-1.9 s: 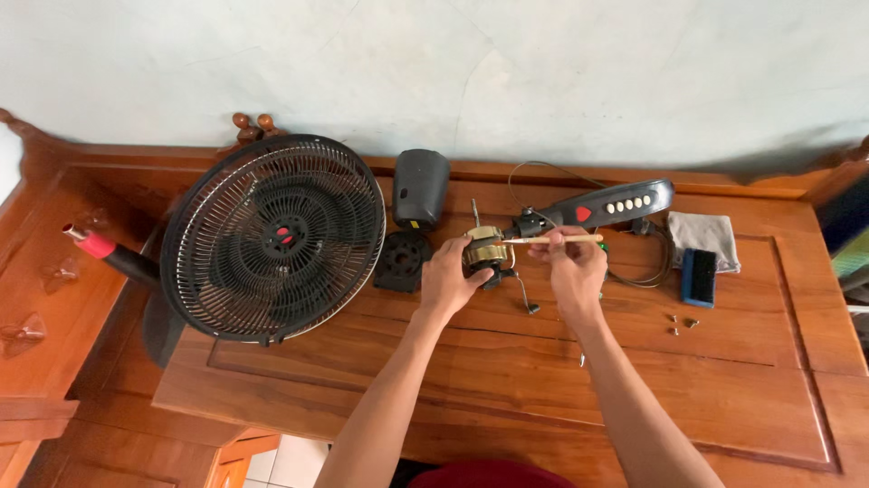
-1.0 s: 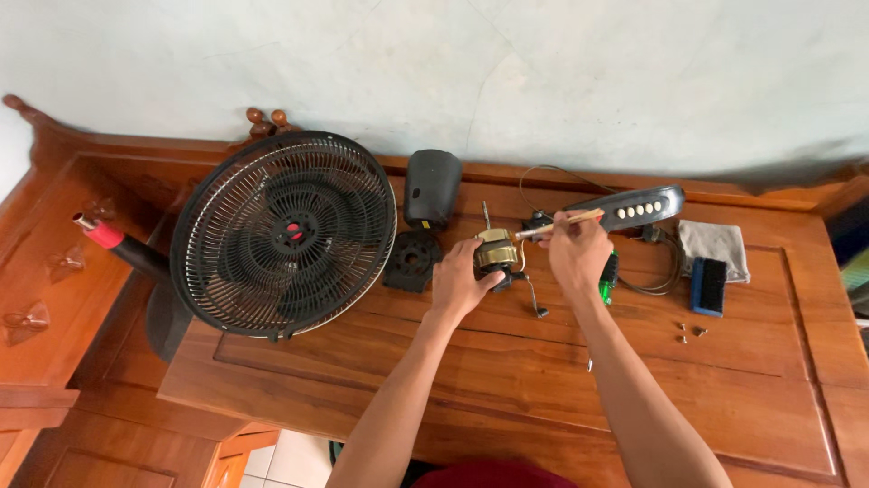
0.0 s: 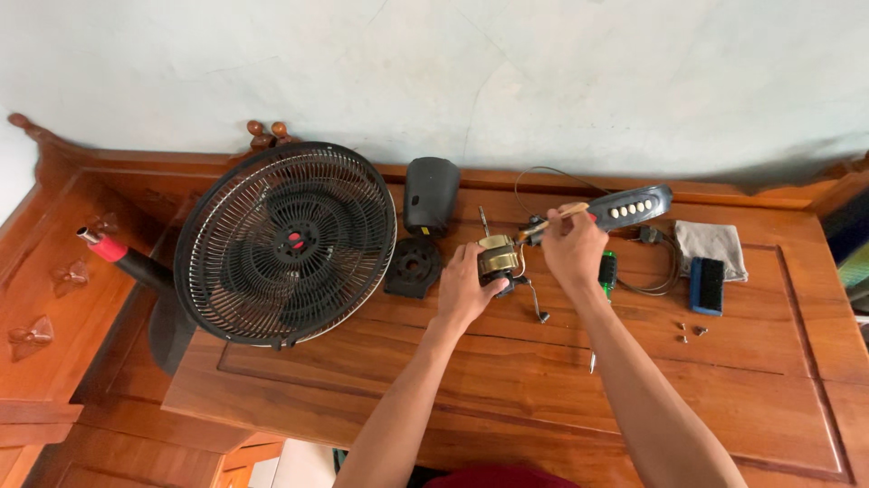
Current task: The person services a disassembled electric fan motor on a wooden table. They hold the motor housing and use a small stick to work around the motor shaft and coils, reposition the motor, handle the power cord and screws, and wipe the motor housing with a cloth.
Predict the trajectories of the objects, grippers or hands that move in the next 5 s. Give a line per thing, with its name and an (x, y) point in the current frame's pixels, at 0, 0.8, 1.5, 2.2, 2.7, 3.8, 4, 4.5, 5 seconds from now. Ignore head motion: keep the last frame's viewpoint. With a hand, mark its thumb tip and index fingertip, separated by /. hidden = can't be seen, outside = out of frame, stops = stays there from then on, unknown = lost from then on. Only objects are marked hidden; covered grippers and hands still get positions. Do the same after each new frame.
small wooden-handled brush: (551, 221) (481, 221) (521, 214) (498, 215) (526, 220) (558, 249) (571, 241) (617, 253) (604, 257)
left hand: (511, 283)/(482, 252) (514, 280)/(464, 241) (516, 282)/(482, 244) (518, 283)/(477, 241) (518, 282)/(474, 241) (511, 279)/(484, 243) (502, 277)/(501, 248) (513, 290)/(518, 279) (509, 274)/(523, 263)
right hand: (552, 209)/(558, 210) (472, 227)/(484, 229) (513, 209)/(522, 207) (487, 217)/(496, 218) (518, 217)/(524, 219) (560, 253)/(550, 243) (578, 242)/(572, 239) (621, 249)/(614, 249) (605, 251)/(602, 251)

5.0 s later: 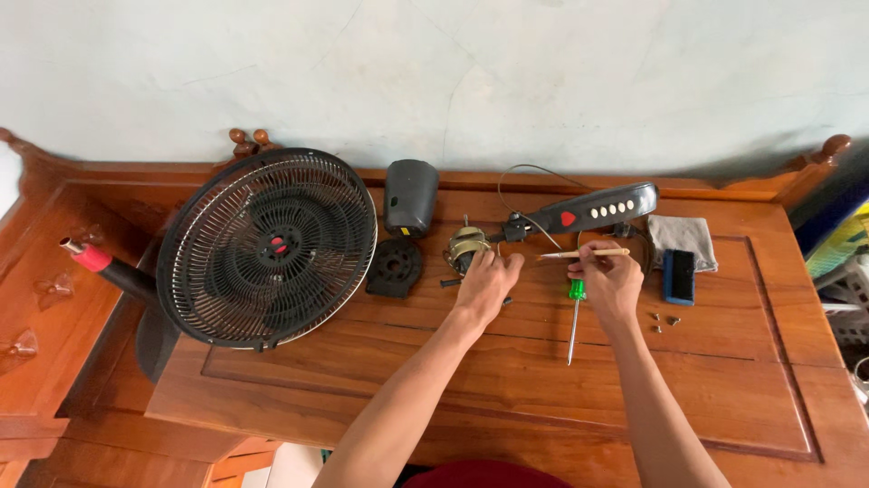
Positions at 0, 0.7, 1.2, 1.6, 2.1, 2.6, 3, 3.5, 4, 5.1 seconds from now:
small wooden-handled brush: (582, 253) (553, 254) (529, 256) (532, 258) (530, 250) (528, 249) (521, 252) (542, 229) (578, 221) (485, 229)
fan motor with attached black control column: (468, 249) (480, 255) (476, 252) (473, 244) (476, 237) (474, 235) (472, 234) (470, 227) (469, 226) (507, 123)
left hand: (493, 274)/(506, 262) (485, 293)/(476, 245) (479, 286)/(464, 225) (477, 277)/(441, 229) (482, 265)/(485, 274) (494, 268)/(499, 260) (485, 248)/(496, 250) (485, 232)/(490, 233) (483, 226)/(481, 237) (501, 145)/(481, 159)
right hand: (583, 247)/(581, 248) (556, 248)/(554, 248) (528, 255)/(527, 251) (528, 256)/(530, 254) (524, 251)/(528, 247) (525, 250)/(525, 244) (516, 253)/(514, 244) (545, 232)/(543, 226) (572, 254)/(588, 219) (464, 249)/(492, 240)

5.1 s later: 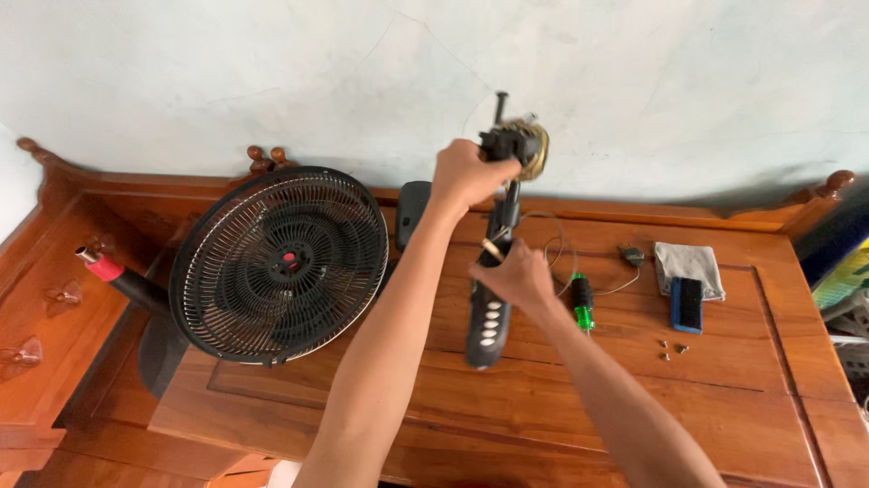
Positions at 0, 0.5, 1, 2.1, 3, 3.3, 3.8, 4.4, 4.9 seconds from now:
small wooden-handled brush: (493, 251) (514, 271) (666, 233) (625, 254) (595, 263) (583, 282) (601, 269) (535, 238) (553, 235)
fan motor with attached black control column: (517, 149) (530, 197) (563, 236) (547, 275) (554, 283) (547, 279) (550, 278) (543, 291) (550, 281)
left hand: (512, 170)/(492, 183) (521, 219)/(499, 221) (559, 261)/(537, 251) (553, 314)/(551, 304) (547, 277)/(553, 262) (521, 271)/(520, 259) (514, 289)/(516, 280) (515, 293)/(512, 267) (514, 295)/(518, 265)
right hand: (472, 270)/(499, 261) (517, 298)/(508, 299) (671, 219)/(655, 225) (622, 249)/(617, 253) (585, 265)/(583, 265) (586, 287)/(575, 283) (587, 270)/(583, 266) (536, 241)/(532, 242) (555, 234)/(550, 232)

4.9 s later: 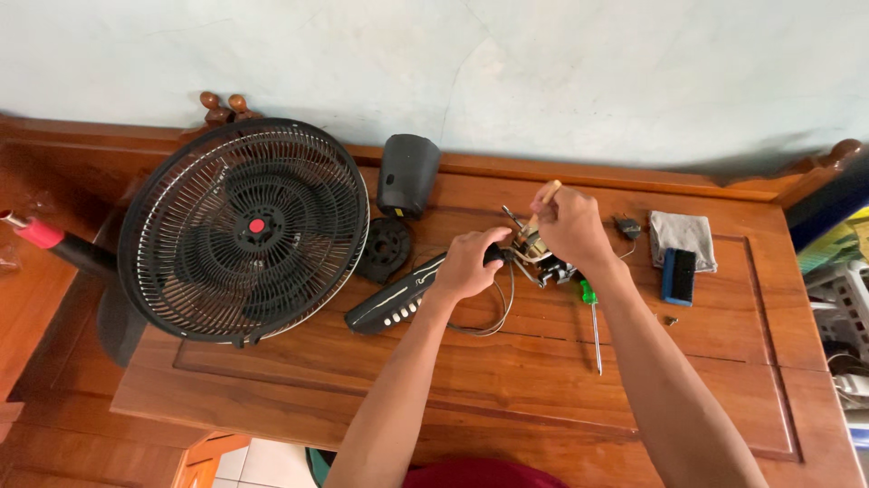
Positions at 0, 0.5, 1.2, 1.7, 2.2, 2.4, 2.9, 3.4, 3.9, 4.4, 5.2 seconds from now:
small wooden-handled brush: (546, 201) (593, 199) (571, 213) (592, 207) (580, 213) (576, 214) (590, 217) (610, 232) (590, 216) (560, 209) (575, 188)
left hand: (501, 262)/(507, 231) (516, 272)/(507, 222) (516, 282)/(513, 234) (477, 249)/(480, 223) (474, 247)/(474, 223) (473, 248)/(474, 225) (476, 249)/(472, 225) stops
right hand: (548, 201)/(542, 198) (600, 195)/(596, 191) (577, 200)/(580, 203) (580, 205)/(600, 198) (571, 207)/(584, 210) (571, 210)/(585, 208) (580, 214)/(590, 215) (607, 225)/(618, 227) (580, 213)/(591, 213) (552, 206)/(561, 203) (560, 189)/(572, 187)

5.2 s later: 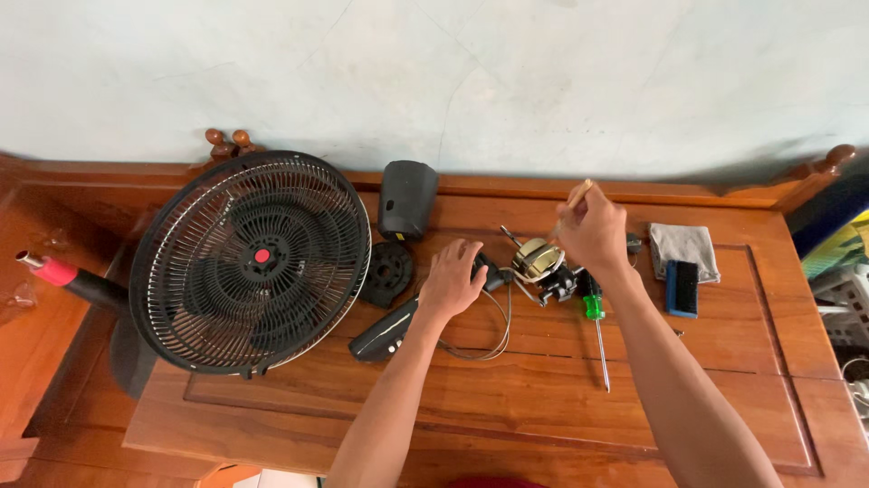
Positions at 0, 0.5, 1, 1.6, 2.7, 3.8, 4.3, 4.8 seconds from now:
small wooden-handled brush: (573, 203) (530, 209) (601, 217) (571, 215) (549, 204) (595, 222) (563, 204) (527, 205)
left hand: (484, 267)/(478, 243) (484, 268)/(478, 245) (483, 269)/(477, 244) (487, 273)/(483, 252) (496, 285)/(491, 257) stops
right hand: (558, 205)/(570, 202) (521, 214)/(534, 214) (599, 205)/(604, 207) (576, 205)/(576, 205) (536, 207)/(545, 208) (595, 213)/(600, 222) (568, 204)/(562, 197) (530, 208)/(525, 201)

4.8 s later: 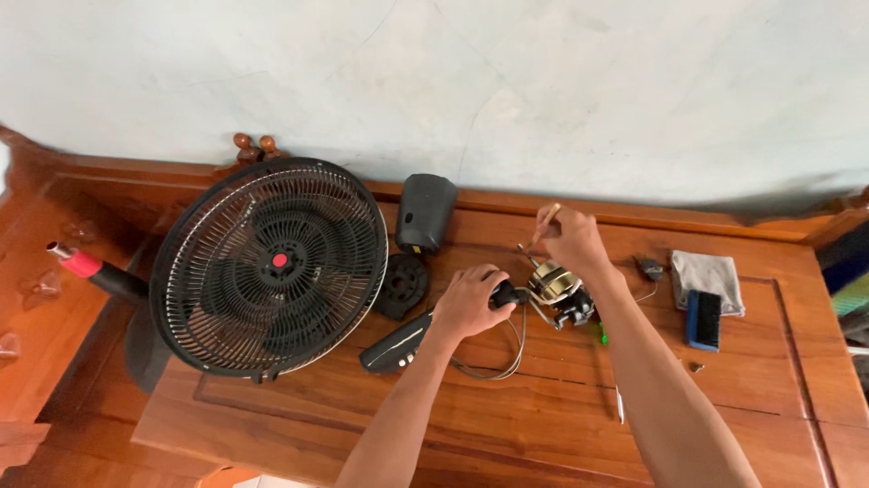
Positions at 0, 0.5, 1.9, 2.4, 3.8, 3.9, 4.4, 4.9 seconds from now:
small wooden-handled brush: (545, 224) (551, 222) (612, 244) (608, 256) (645, 284) (631, 278) (634, 252) (602, 259)
fan motor with attached black control column: (557, 287) (557, 285) (555, 281) (554, 281) (544, 266) (540, 260) (540, 254) (536, 244)
left hand: (511, 307)/(505, 278) (511, 305)/(504, 275) (509, 303)/(503, 273) (505, 303)/(499, 273) (537, 297)/(524, 258) (534, 289)/(519, 249) (537, 279)/(519, 240) (532, 265)/(525, 247)
right hand: (548, 227)/(543, 220) (553, 235)/(545, 228) (613, 239)/(612, 237) (609, 253)/(607, 251) (642, 276)/(642, 274) (631, 271)/(630, 271) (625, 250)/(627, 248) (594, 259)/(593, 257)

